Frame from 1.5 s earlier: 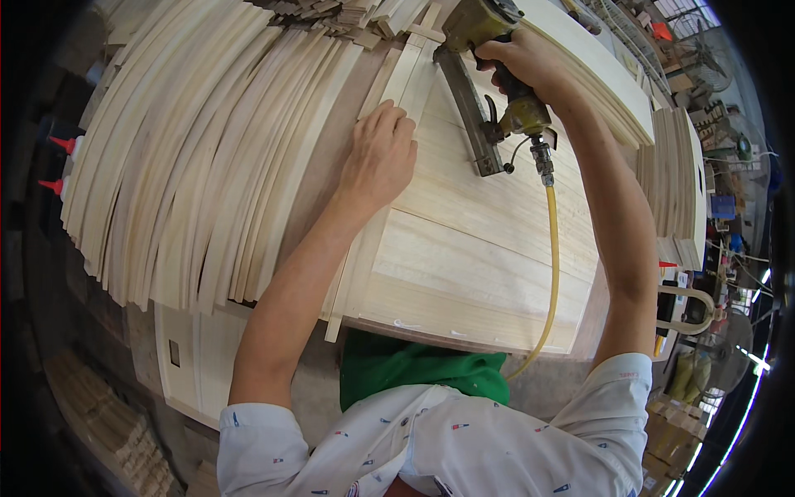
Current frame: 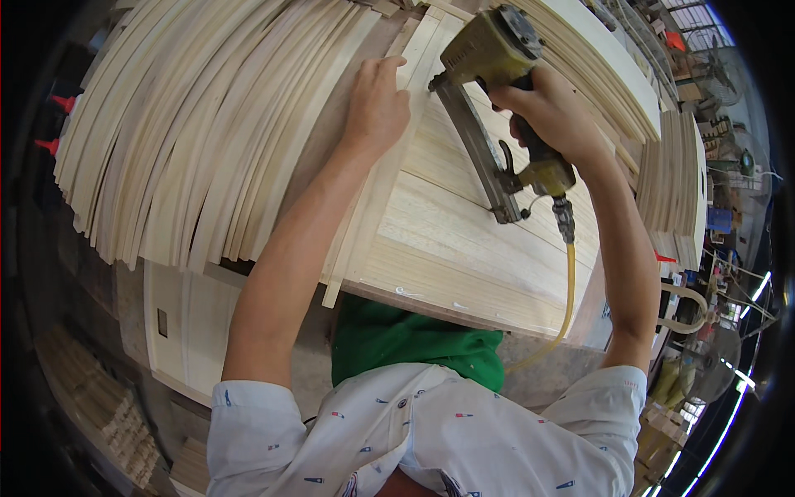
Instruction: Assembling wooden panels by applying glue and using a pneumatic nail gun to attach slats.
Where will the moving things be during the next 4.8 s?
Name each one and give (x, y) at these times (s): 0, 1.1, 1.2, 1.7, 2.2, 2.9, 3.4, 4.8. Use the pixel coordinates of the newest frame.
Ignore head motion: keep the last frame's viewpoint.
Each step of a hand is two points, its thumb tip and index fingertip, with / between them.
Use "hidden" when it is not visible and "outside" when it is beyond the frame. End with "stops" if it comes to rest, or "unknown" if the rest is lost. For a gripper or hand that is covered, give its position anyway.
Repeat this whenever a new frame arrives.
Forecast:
pneumatic nail gun: (507, 93) (469, 203) (464, 214) (543, 260) (612, 322) (610, 318) (615, 315) (613, 328)
pale wooden slat: hidden hidden hidden hidden hidden hidden (143, 90) (543, 81)
left hand: (402, 90)/(400, 59) (405, 88)/(405, 61) (403, 87)/(403, 59) (398, 81)/(401, 58) (368, 72)/(370, 58) (335, 78)/(332, 65) (167, 68)/(156, 50) (552, 101)/(562, 97)
right hand: (493, 93)/(499, 98) (467, 228)/(480, 209) (464, 248)/(474, 226) (538, 289)/(542, 261) (615, 320)/(614, 327) (612, 315)/(612, 319) (614, 311)/(614, 315) (610, 329)/(610, 328)

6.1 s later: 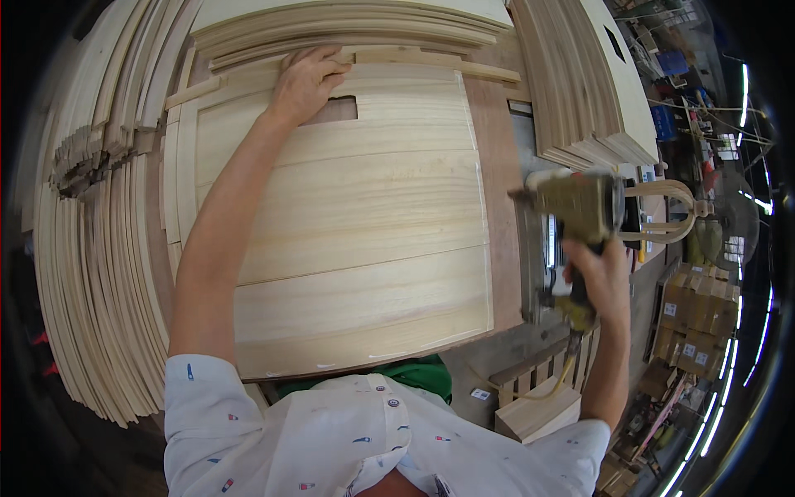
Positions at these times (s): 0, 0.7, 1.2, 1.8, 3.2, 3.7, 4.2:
pneumatic nail gun: (574, 236) (503, 84) (503, 81) (497, 80) (305, 55) (426, 64) (566, 237)
pale wooden slat: (325, 72) (328, 61) (326, 69) (305, 80) (271, 85) (312, 78) (319, 78)
left hand: (340, 76)/(344, 67) (371, 80)/(375, 73) (376, 78)/(381, 69) (214, 113)/(210, 105) (213, 103)/(212, 101) (215, 102)/(212, 96) (223, 105)/(224, 102)
right hand: (570, 242)/(567, 244) (494, 72)/(499, 86) (495, 69)/(500, 82) (493, 73)/(498, 81) (282, 57)/(302, 58) (413, 58)/(426, 66) (566, 236)/(567, 244)

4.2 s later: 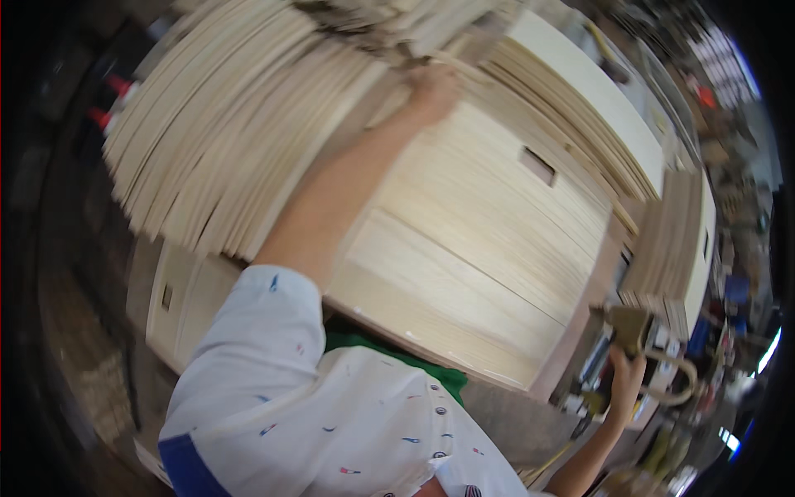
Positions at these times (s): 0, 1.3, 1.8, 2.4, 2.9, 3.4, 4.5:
pneumatic nail gun: (617, 348) (591, 376) (594, 379) (595, 376) (589, 381) (586, 388) (553, 427)
pale wooden slat: hidden (425, 261) (460, 317) (446, 311) (435, 314) (430, 309) (426, 298)
left hand: (459, 93)/(459, 91) (409, 296)/(429, 288) (463, 362)/(478, 354) (456, 354)/(471, 345) (438, 348)/(459, 341) (501, 380)/(518, 377) (505, 375)/(514, 373)
right hand: (618, 347)/(615, 354) (595, 372)/(594, 378) (598, 371)/(596, 378) (600, 372)/(598, 377) (590, 375)/(585, 383) (588, 377)/(583, 386) (544, 429)/(546, 430)

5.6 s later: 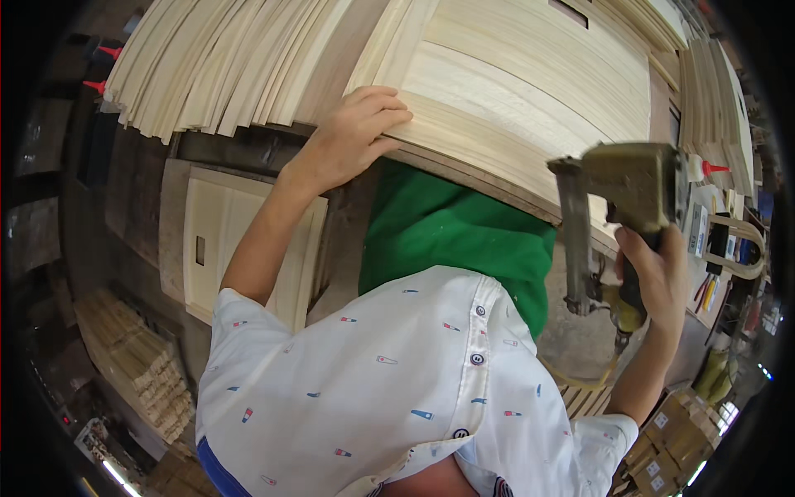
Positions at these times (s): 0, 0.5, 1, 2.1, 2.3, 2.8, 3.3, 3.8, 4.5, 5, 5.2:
pneumatic nail gun: (624, 211) (520, 144) (507, 134) (636, 235) (662, 254) (682, 256) (668, 237) (661, 240) (659, 240) (676, 231) (676, 231)
pale wooden slat: (512, 171) (516, 161) (512, 151) (509, 168) (520, 177) (530, 193) stops
pale wooden slat: hidden hidden hidden hidden hidden hidden hidden hidden outside (601, 24) (665, 114)
left hand: (390, 143)/(403, 117) (388, 136)/(398, 117) (404, 137)/(411, 118) (383, 134)/(399, 111) (382, 138)/(396, 113) (363, 136)/(380, 119) (371, 109)/(382, 98) outside outside (578, 143)/(577, 135) (623, 237)/(620, 230)
right hand: (623, 235)/(627, 234) (521, 172)/(533, 168) (504, 162)/(518, 156) (628, 252)/(632, 257) (656, 265)/(655, 265) (688, 254)/(681, 259) (677, 232)/(671, 237) (664, 241)/(669, 246) (660, 243)/(667, 244) (646, 179)/(663, 163) (630, 185)/(656, 173)

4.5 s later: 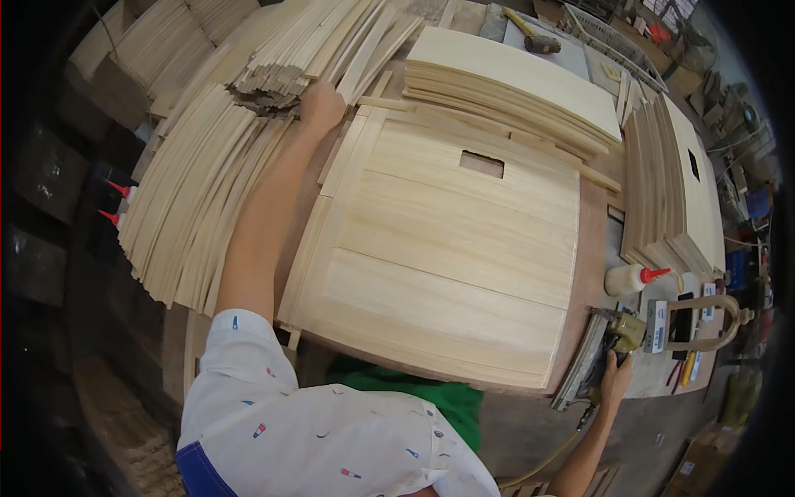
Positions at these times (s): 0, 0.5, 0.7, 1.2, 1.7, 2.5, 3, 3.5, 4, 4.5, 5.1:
pneumatic nail gun: (611, 350) (613, 350) (613, 350) (613, 350) (613, 350) (613, 350) (613, 350) (606, 350) (637, 271) (617, 187) (615, 191)
pale wooden slat: (352, 52) (486, 189) (571, 246) (578, 275) (571, 277) (565, 288) (565, 272) (569, 274) stops
left hand: (335, 97)/(329, 97) (467, 320)/(469, 311) (530, 383)/(529, 376) (576, 317)/(586, 293) (569, 314)/(580, 293) (565, 312)/(577, 292) (573, 290)/(582, 264) (575, 291)/(580, 269) (577, 293)/(580, 275) stops
right hand: (612, 354)/(623, 350) (552, 328)/(576, 304) (536, 337)/(569, 315) (556, 341)/(583, 325) (549, 340)/(576, 324) (547, 327)/(568, 316) (550, 327)/(565, 322) (608, 358)/(609, 358) (636, 278)/(636, 279) (614, 181)/(614, 192) (611, 182)/(611, 191)

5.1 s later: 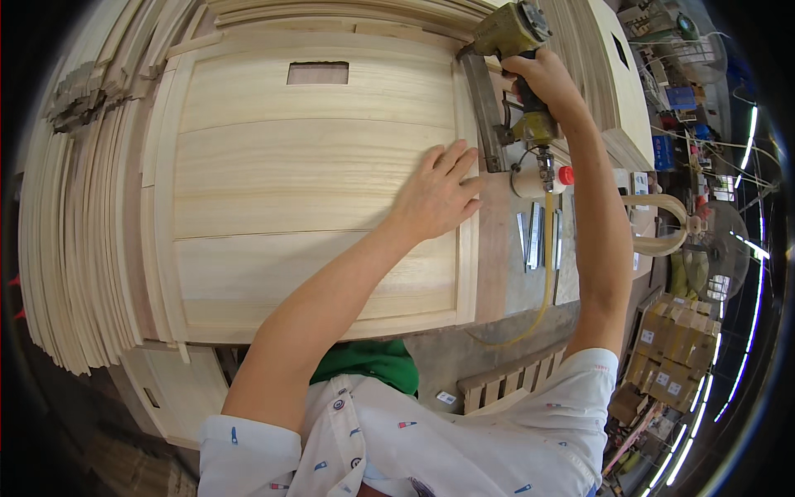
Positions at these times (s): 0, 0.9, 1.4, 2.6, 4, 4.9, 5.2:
pneumatic nail gun: (512, 72) (528, 318) (528, 317) (514, 351) stops
pale wooden slat: (470, 178) (468, 216) (466, 220) (469, 196) (471, 180) stops
left hand: (477, 203)/(480, 182) (448, 311)/(462, 298) (445, 307)/(458, 296) (452, 313)/(463, 299) (387, 131)/(383, 113) (383, 126)/(381, 113) (383, 125)/(381, 112)
right hand: (505, 62)/(508, 73) (526, 321)/(526, 323) (522, 319)/(525, 318) (503, 366)/(517, 360) (508, 368)/(508, 375) stops

